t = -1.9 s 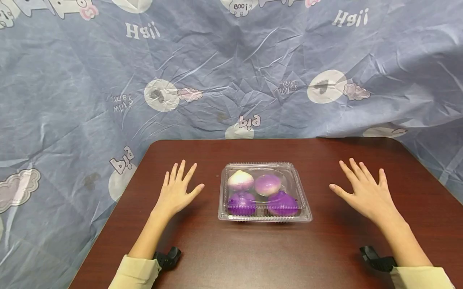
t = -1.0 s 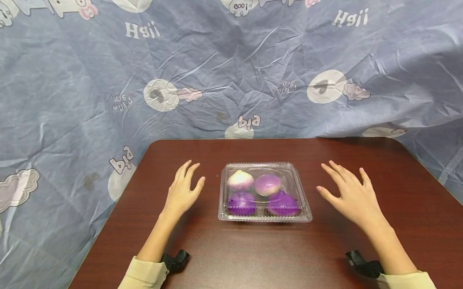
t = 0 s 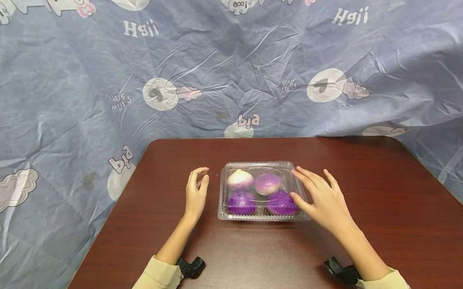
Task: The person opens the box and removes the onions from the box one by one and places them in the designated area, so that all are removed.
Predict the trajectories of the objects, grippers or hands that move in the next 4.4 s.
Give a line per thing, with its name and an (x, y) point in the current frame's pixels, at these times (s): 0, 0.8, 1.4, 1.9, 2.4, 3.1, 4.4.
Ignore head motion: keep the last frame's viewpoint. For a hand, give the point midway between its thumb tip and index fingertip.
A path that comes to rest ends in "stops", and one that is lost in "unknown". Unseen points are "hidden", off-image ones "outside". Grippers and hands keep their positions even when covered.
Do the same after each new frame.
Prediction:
left hand: (213, 173) (224, 178) (227, 178) (227, 180) (226, 187) (228, 195) (231, 201)
right hand: (297, 183) (267, 190) (248, 196) (238, 202) (235, 204) (233, 206) (231, 207)

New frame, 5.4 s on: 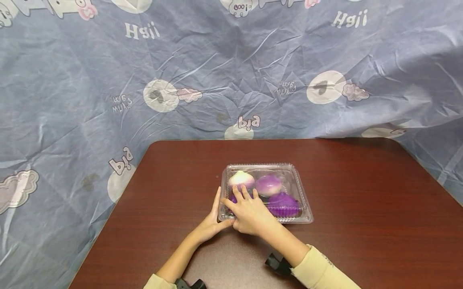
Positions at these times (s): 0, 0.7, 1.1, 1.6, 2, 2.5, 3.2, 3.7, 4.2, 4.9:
right hand: (232, 210) (234, 208) (233, 209) (233, 208) (231, 207) (231, 203) (232, 198) (234, 190) (247, 180) (281, 166)

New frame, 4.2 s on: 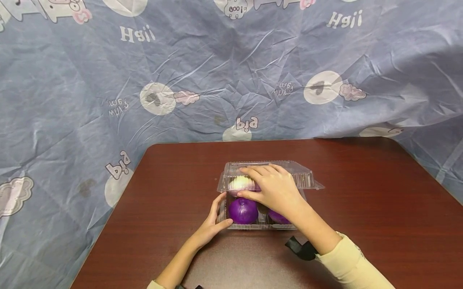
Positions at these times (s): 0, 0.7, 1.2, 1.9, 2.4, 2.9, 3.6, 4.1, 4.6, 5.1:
clear plastic clamshell box: (265, 191) (264, 189) (264, 186) stops
right hand: (245, 182) (278, 167) (300, 150) (305, 147) (300, 151) (296, 153) (294, 161) (297, 165) (307, 162) (289, 186)

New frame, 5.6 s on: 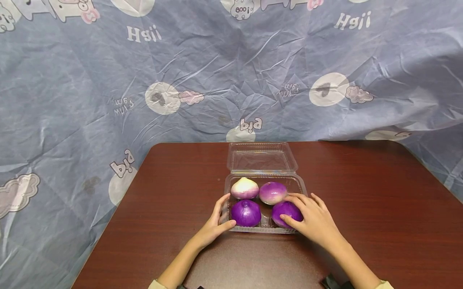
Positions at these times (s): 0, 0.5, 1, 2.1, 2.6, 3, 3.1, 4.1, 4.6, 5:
dark purple onion: (287, 214) (287, 214) (291, 208) (325, 181) (318, 189) stops
right hand: (288, 208) (287, 209) (292, 201) (331, 178) (323, 185) (324, 184) (323, 184) (321, 178) (303, 185) (284, 185)

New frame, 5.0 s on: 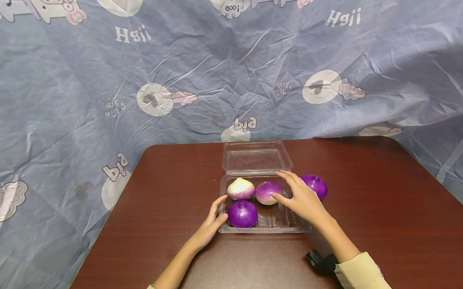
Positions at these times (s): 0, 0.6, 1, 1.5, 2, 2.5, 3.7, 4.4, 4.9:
light purple onion with pale base: (268, 193) (268, 193) (267, 195) (273, 192) (295, 182) (320, 171) (343, 183) stops
right hand: (279, 184) (269, 191) (269, 195) (275, 193) (298, 183) (325, 170) (349, 180) (354, 183) (354, 180)

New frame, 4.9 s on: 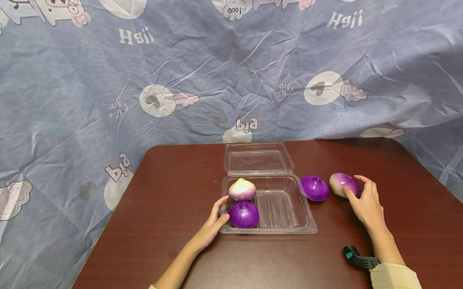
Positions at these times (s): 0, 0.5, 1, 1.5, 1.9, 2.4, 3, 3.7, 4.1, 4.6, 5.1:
right hand: (356, 181) (345, 176) (323, 176) (292, 188) (271, 200) (247, 206) (244, 213) (246, 213) (247, 214) (248, 211) (249, 211)

